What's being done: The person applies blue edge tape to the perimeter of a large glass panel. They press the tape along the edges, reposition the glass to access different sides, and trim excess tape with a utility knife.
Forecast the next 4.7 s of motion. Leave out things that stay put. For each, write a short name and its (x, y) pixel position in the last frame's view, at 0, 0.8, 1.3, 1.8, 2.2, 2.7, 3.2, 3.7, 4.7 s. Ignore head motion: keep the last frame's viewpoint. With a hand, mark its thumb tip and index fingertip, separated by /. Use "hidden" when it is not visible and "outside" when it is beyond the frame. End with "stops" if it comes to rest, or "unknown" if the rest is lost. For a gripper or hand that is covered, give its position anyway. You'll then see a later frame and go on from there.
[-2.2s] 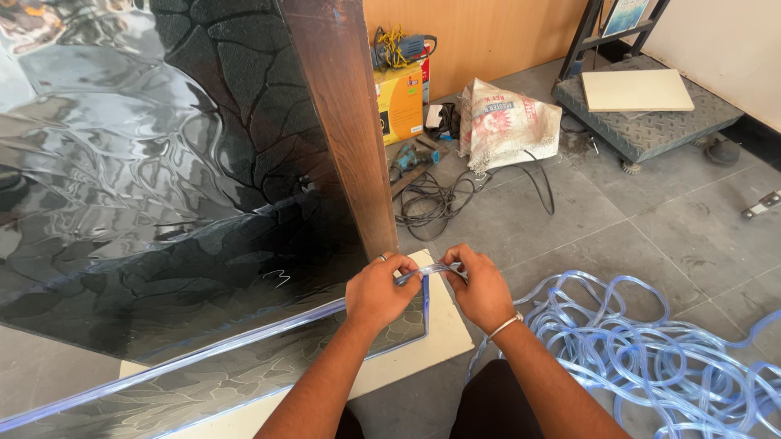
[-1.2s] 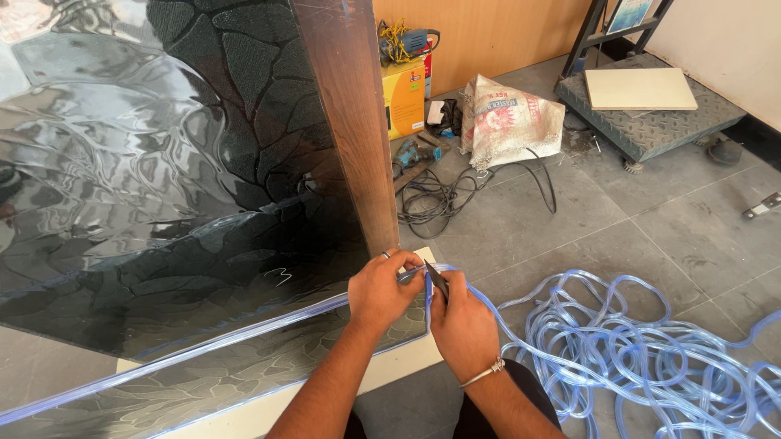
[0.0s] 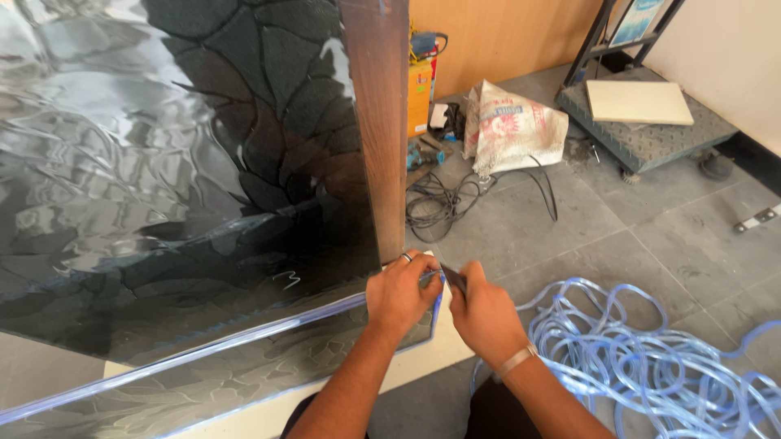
long blue edge tape: (635, 361) (624, 364) (628, 366) (638, 365) (641, 359) (642, 359) (641, 357) (638, 314) (638, 314)
left hand: (439, 278)/(435, 270) (438, 278)/(435, 270) (438, 277)/(434, 268) (436, 277)/(431, 267) (433, 273)/(426, 267) (436, 277)/(428, 274) (435, 274)/(429, 270) (434, 271)/(429, 268) (430, 261)/(423, 257)
right hand: (452, 287)/(462, 275) (452, 289)/(461, 277) (446, 280)/(459, 271) (442, 275)/(453, 267) (459, 286)/(464, 273) (451, 291)/(461, 279) (445, 295)/(461, 283) (443, 298)/(457, 286) (438, 299)/(452, 283)

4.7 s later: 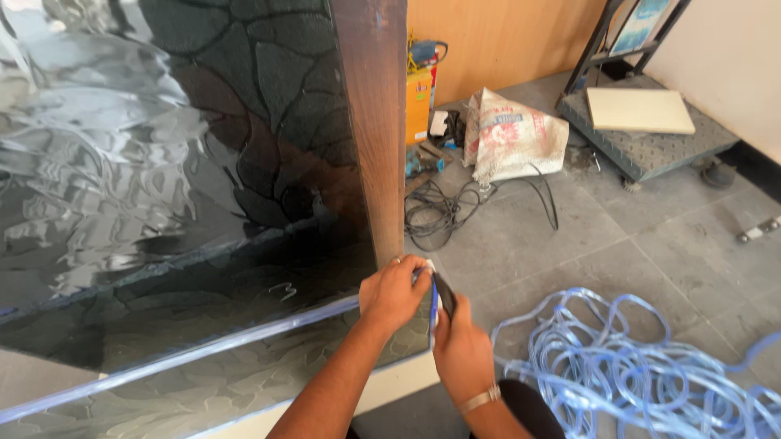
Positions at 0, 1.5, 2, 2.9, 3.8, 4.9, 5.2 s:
dark patterned glass panel with blue edging: (232, 376) (197, 397) (193, 401) (186, 399) (225, 380) (183, 402) (180, 414)
utility knife: (444, 294) (430, 276) (433, 279) (436, 265) hidden hidden hidden
left hand: (429, 273)/(422, 269) (418, 296)/(404, 292) (417, 302)/(409, 293) (432, 304)/(417, 281) (437, 291)/(427, 280) (116, 396)/(107, 380) (109, 421)/(85, 421)
right hand: (437, 312)/(451, 296) (419, 293)/(418, 268) (423, 294)/(423, 270) (439, 274)/(433, 258) outside (415, 316)/(425, 302) (418, 329)/(425, 322)

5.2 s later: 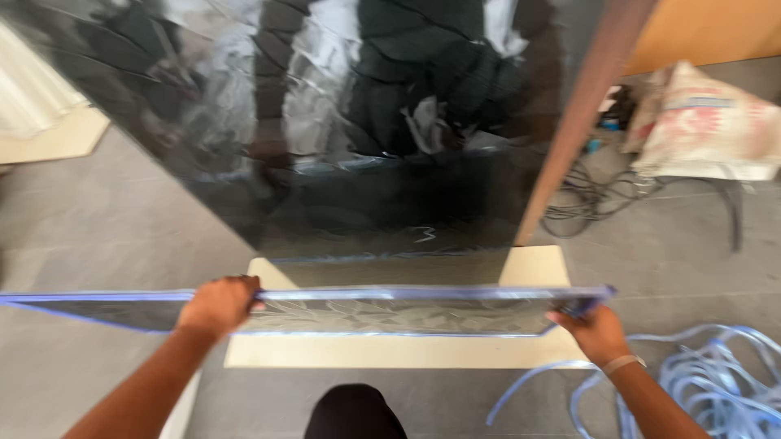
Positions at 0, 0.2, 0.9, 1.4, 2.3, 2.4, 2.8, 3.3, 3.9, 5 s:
dark patterned glass panel with blue edging: (317, 313) (338, 335) (534, 281) (442, 247) (348, 262) (351, 250) (314, 211) (191, 78) (232, 93) (284, 119)
left hand: (267, 300)/(251, 294) (247, 317)/(232, 311) (265, 267)/(258, 265) (221, 230)/(216, 196) (11, 150)/(12, 134) outside/(23, 103) outside outside outside outside
right hand: (539, 309)/(546, 304) (582, 328)/(589, 321) outside unknown

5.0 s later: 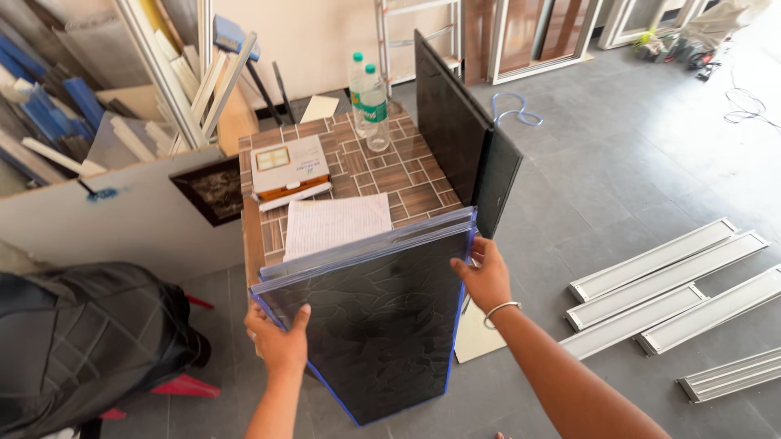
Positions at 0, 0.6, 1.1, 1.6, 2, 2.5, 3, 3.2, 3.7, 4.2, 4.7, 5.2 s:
dark patterned glass panel with blue edging: (372, 327) (354, 300) (354, 300) hidden hidden hidden hidden hidden hidden hidden hidden hidden
long blue edge tape: (515, 111) (515, 111) (515, 111) (515, 111) (515, 111) (515, 111) (515, 111) (515, 111) (482, 138) (475, 161) (372, 169) (394, 211)
left hand: (308, 311)/(258, 302) (387, 325)/(380, 326) (625, 184)/(602, 160) (543, 78)/(549, 96) (545, 17)/(524, 12) (466, 220)/(460, 239) (493, 239)/(491, 254) (488, 241)/(485, 255) (444, 244)/(435, 257) (432, 220)/(425, 227) (460, 247)/(457, 273) (437, 189)/(426, 190)
right hand: (452, 260)/(470, 241) (510, 264)/(518, 252) (665, 168)/(627, 188) (637, 52)/(600, 58) (526, 35)/(498, 63) (441, 138)/(439, 156) (453, 203)/(447, 205) (453, 218)/(443, 221) (450, 229)/(443, 233) (432, 211)/(425, 211) (364, 99)/(356, 97) (445, 154)/(433, 168)

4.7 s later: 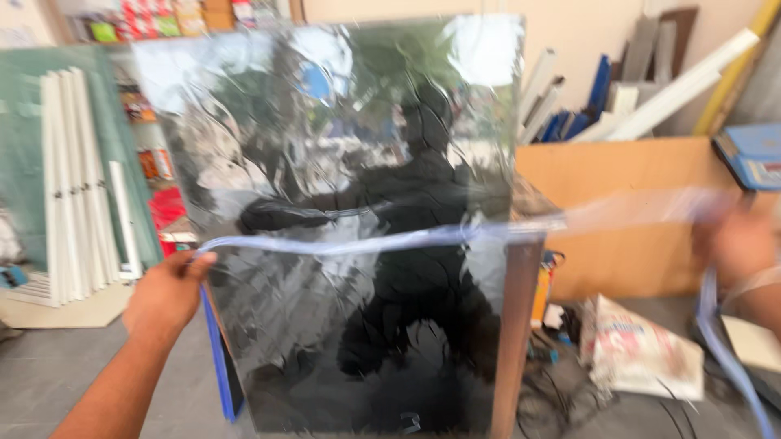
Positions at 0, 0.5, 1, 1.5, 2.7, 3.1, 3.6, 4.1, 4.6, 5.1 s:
long blue edge tape: (439, 235) (355, 255) (175, 58) (233, 92) (156, 63) (155, 69) (141, 57) (123, 55) (117, 61) (174, 68)
left hand: (217, 247)/(202, 251) (317, 234)/(328, 228) (158, 80)/(154, 65) (203, 121)/(185, 85) (170, 118)/(149, 65) (169, 119)/(149, 67) (160, 118)/(139, 64) (146, 110)/(134, 62) (136, 90)/(129, 47) (195, 134)/(185, 83)
right hand: (645, 243)/(644, 233) (359, 222)/(341, 210) (227, 87)/(227, 98) (234, 76)/(246, 78) (209, 72)/(211, 78) (206, 82)/(214, 80) (190, 59)/(199, 62) (175, 65)/(187, 68) (183, 86)/(195, 82) (193, 74)/(203, 72)

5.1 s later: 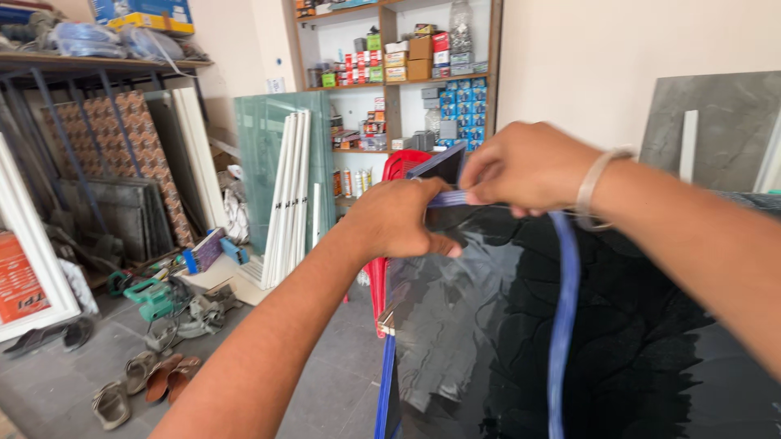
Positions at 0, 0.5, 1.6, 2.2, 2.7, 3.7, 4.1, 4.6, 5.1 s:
long blue edge tape: (454, 198) (561, 205) (624, 205) (654, 186) (694, 163) (702, 199) outside outside outside
left hand: (454, 256)/(446, 195) (466, 264)/(436, 199) (562, 259)/(539, 199) (551, 270)/(510, 211) (565, 271)/(549, 165) (605, 261)/(551, 216) (677, 268)/(632, 202) (714, 286)/(646, 224) (746, 282)/(690, 216)
right hand: (468, 202)/(471, 193) (709, 222)/(720, 202) (716, 215)/(713, 194) outside outside outside outside outside outside

